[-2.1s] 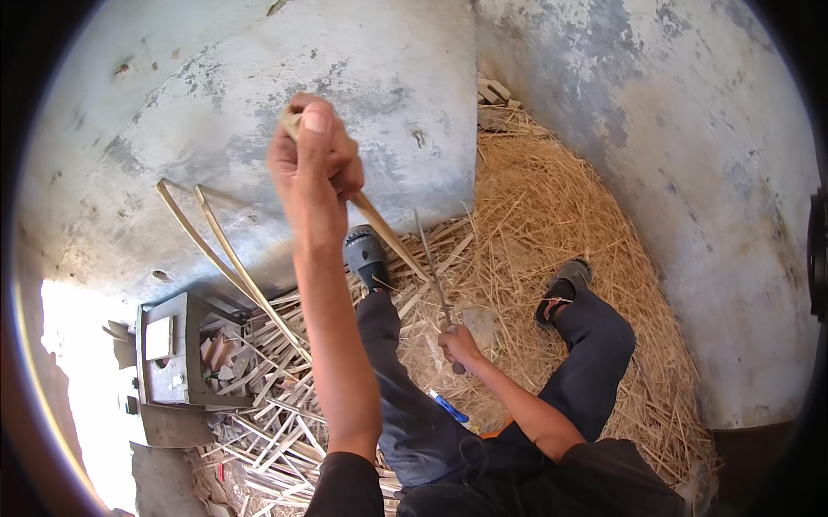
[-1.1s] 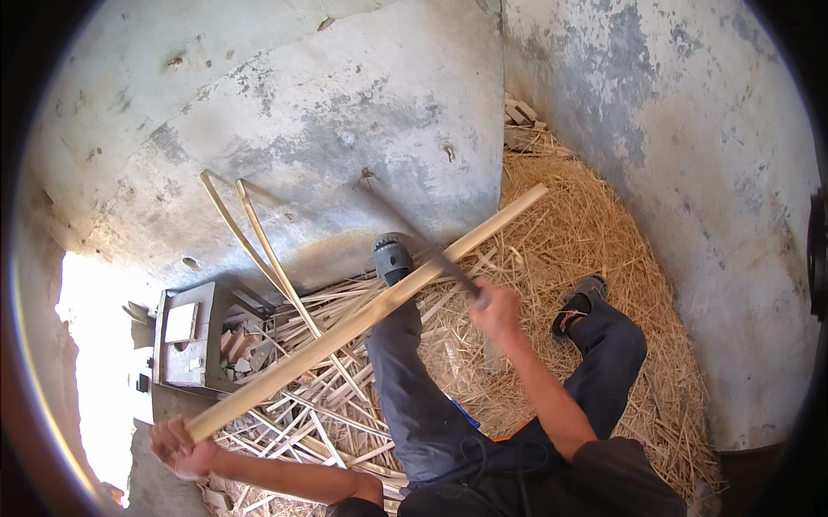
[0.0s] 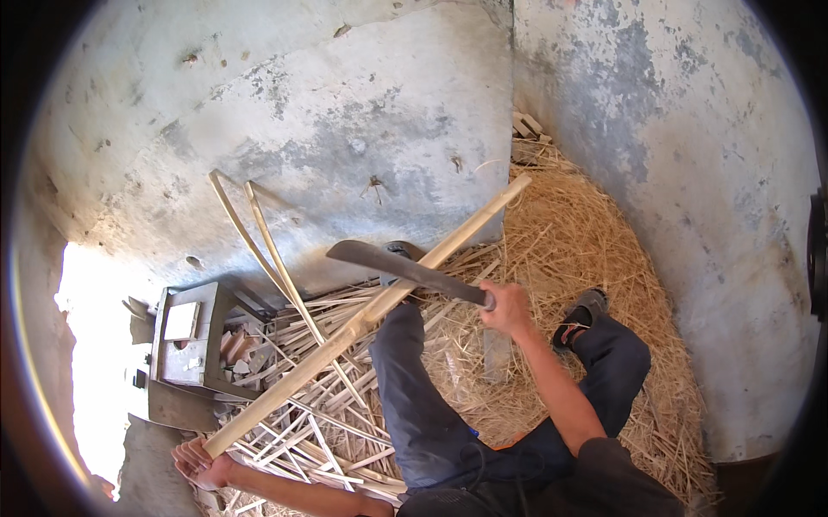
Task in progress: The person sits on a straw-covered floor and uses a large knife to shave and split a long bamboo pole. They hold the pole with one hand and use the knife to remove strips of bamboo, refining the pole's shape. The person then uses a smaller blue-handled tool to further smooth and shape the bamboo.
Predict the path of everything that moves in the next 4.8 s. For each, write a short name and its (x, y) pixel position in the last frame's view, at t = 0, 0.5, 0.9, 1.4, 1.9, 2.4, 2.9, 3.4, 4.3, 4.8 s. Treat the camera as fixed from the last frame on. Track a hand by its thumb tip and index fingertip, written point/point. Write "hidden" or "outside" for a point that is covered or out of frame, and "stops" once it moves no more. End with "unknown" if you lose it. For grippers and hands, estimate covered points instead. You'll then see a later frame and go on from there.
long split bamboo strip: (373, 314) (377, 341) (370, 382) (369, 350) (420, 317) (412, 322) (356, 342) (447, 252) (429, 246) (427, 248)
large machete knife: (417, 273) (468, 237) (550, 212) (514, 230) (547, 248) (553, 237) (490, 302) (481, 309) (480, 291) (470, 309)
left hand: (176, 459)/(188, 467) (181, 474)/(193, 481) (175, 501)/(186, 506) (166, 420)/(181, 433) (195, 407)/(211, 421) (177, 412)/(194, 408) (138, 360)/(169, 354) (393, 135)/(405, 151) (362, 131)/(380, 149) (359, 134)/(378, 148)
right hand: (483, 301)/(481, 294) (502, 281)/(503, 263) (552, 265)/(554, 267) (504, 269)/(502, 274) (511, 269)/(517, 266) (512, 265)/(513, 266) (486, 321)/(479, 340) (494, 344)/(481, 371) (488, 329)/(472, 361) (488, 332)/(471, 360)

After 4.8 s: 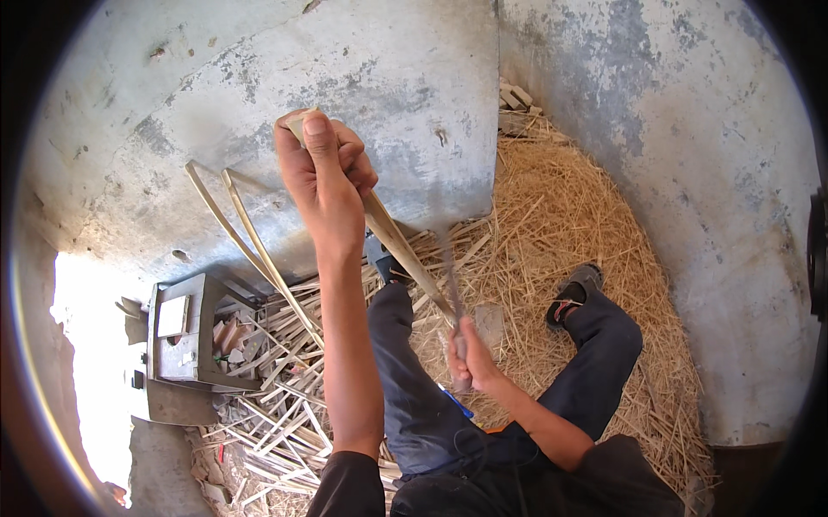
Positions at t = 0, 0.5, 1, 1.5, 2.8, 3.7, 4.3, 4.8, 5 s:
long split bamboo strip: (391, 235) (389, 238) (380, 238) (382, 239) (382, 233) (378, 238) (367, 240) (374, 243) (376, 239)
large machete knife: (454, 291) (444, 297) (449, 271) (469, 257) (456, 287) (449, 316) (447, 315) (449, 312) (453, 291)
left hand: (305, 115)/(332, 128) (296, 125)/(325, 139) (293, 128)/(320, 149) (304, 117)/(310, 133) (306, 115)/(333, 142) (282, 129)/(327, 156) (256, 139)/(310, 159) (274, 137)/(322, 161) (278, 128)/(323, 154)
right hand: (473, 314)/(457, 344) (465, 318)/(454, 347) (465, 311)/(454, 343) (483, 298)/(467, 331) (477, 307)/(466, 347) (466, 330)/(459, 363) (462, 329)/(459, 361) (459, 334)/(453, 364) (467, 319)/(459, 352)

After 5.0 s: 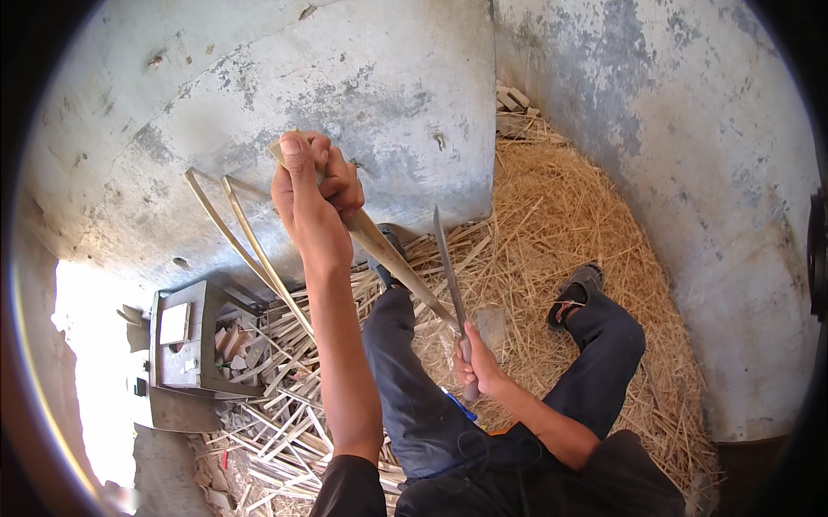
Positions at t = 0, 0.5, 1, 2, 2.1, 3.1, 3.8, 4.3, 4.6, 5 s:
long split bamboo strip: (378, 244) (374, 257) (329, 345) (439, 375) (441, 366) (506, 300) (433, 229) (496, 224) (490, 229) (489, 242)
large machete knife: (454, 295) (450, 314) (392, 267) (591, 237) (586, 237) (650, 194) (684, 167) (400, 314) (409, 286) (427, 264)
left hand: (278, 135)/(324, 160) (256, 158)/(307, 177) (80, 433)/(93, 441) (172, 473)/(186, 470) (182, 461)/(199, 463) (329, 397)/(277, 375) (401, 364)/(412, 384) (460, 353)/(450, 356) (458, 354)/(441, 360) (455, 362)/(438, 371)
right hand: (469, 322)/(461, 355) (460, 338)/(462, 365) (448, 332)/(450, 349) (595, 252)/(558, 252) (595, 251)/(559, 261) (625, 216)/(604, 226) (682, 215)/(648, 224) (486, 350)/(512, 324) (490, 330)/(514, 310) (505, 306)/(517, 285)

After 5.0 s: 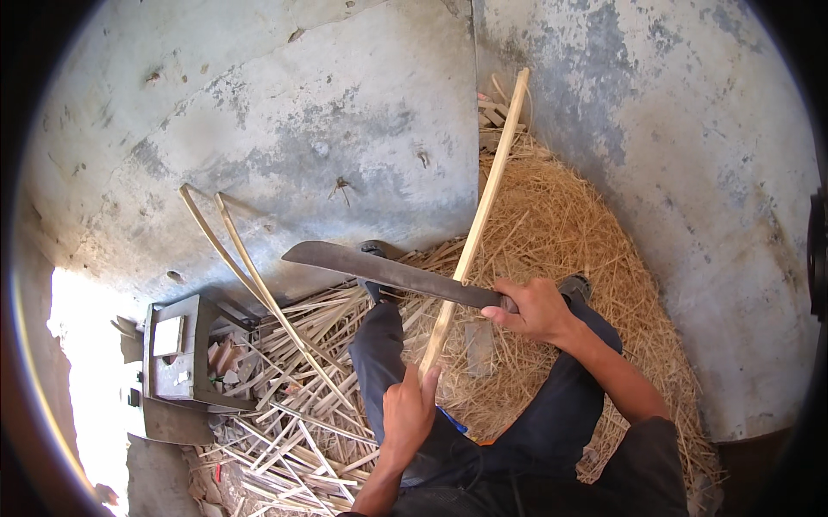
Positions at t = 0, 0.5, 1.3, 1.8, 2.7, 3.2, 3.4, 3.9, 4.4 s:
long split bamboo strip: (468, 255) (470, 265) (471, 308) (463, 336) (320, 269) (414, 344) (354, 296) (202, 233) (410, 188)
large machete knife: (408, 277) (401, 294) (478, 206) (566, 144) (566, 244) (542, 258) (566, 245) (596, 158) (524, 131)
left hand: (437, 371)/(422, 380) (433, 377)/(423, 391) (417, 423)/(407, 435) (382, 456)/(378, 455) (294, 353)/(279, 367) (382, 380)/(359, 381) (332, 359)/(321, 368) (245, 251)/(263, 246) (465, 269)/(466, 267)
right hand: (483, 315)/(496, 295) (476, 320)/(491, 303) (528, 253)/(536, 250) (592, 189)/(596, 203) (604, 264)/(606, 258) (587, 281)/(602, 268) (610, 275)/(625, 265) (577, 235)/(564, 228) (484, 240)/(472, 212)

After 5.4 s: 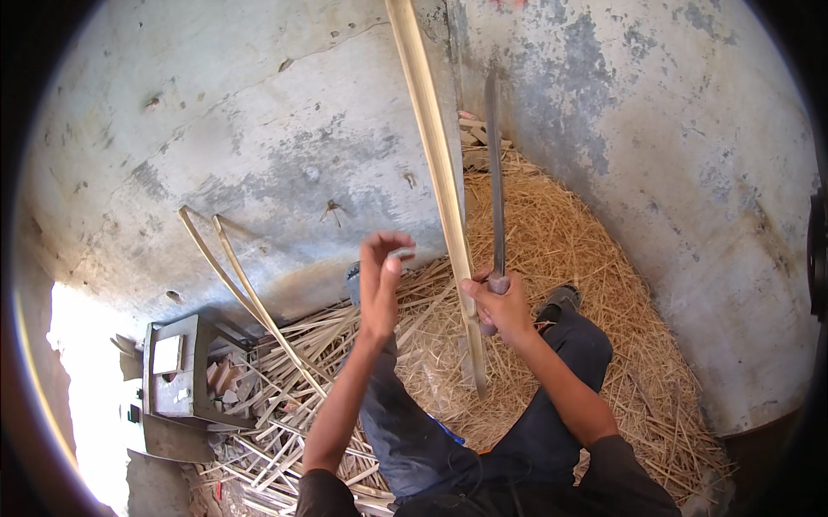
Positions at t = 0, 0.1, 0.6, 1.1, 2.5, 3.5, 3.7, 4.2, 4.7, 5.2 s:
long split bamboo strip: (449, 213) (439, 221) (388, 212) (446, 210) (418, 211) (404, 214) (408, 215) (414, 215) (408, 218) (395, 219)
large machete knife: (497, 207) (485, 215) (502, 254) (494, 308) (475, 295) (481, 301) (500, 282) (513, 255) (514, 242) (471, 267)
left hand: (400, 256)/(399, 235) (389, 218)/(395, 197) (374, 164)/(402, 198) (462, 174)/(465, 180) (389, 119)/(409, 164) (370, 123)/(389, 167) (374, 123)/(393, 166) (388, 121)/(402, 167) (375, 124)/(391, 169) (356, 128)/(375, 171)
right hand: (465, 285)/(474, 284) (458, 294)/(465, 294) (488, 313)/(490, 323) (480, 357)/(484, 367) (457, 353)/(465, 357) (464, 350)/(471, 355) (458, 348)/(467, 352) (458, 340)/(467, 340) (463, 335)/(471, 331) (452, 342)/(461, 341)

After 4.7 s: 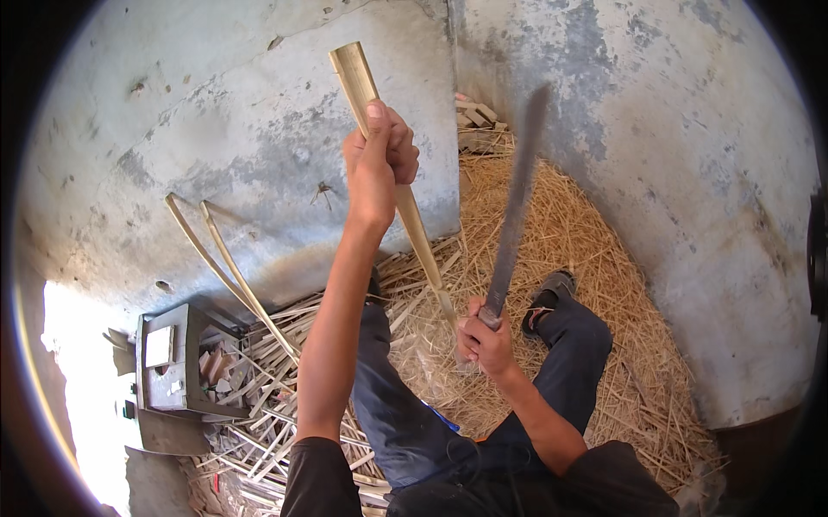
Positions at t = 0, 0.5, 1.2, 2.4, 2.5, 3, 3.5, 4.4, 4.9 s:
long split bamboo strip: (404, 200) (390, 202) (407, 200) (392, 204) (389, 204) (382, 207) (382, 209) (385, 212) (393, 208)
large machete knife: (514, 226) (468, 252) (488, 243) (434, 268) (442, 295) (435, 286) (444, 304) (449, 307) (439, 283)
left hand: (368, 98)/(385, 147) (348, 103)/(368, 150) (377, 99)/(391, 150) (351, 104)/(369, 153) (348, 105)/(367, 152) (338, 107)/(358, 153) (339, 106)/(356, 154) (344, 106)/(360, 154) (352, 107)/(369, 158)
right hand: (459, 323)/(467, 318) (448, 330)/(457, 328) (448, 324)/(457, 327) (433, 332)/(439, 335) (438, 344)/(444, 345) (429, 338)/(432, 336) (442, 349)/(450, 349) (449, 355)/(456, 354) (441, 343)/(445, 344)

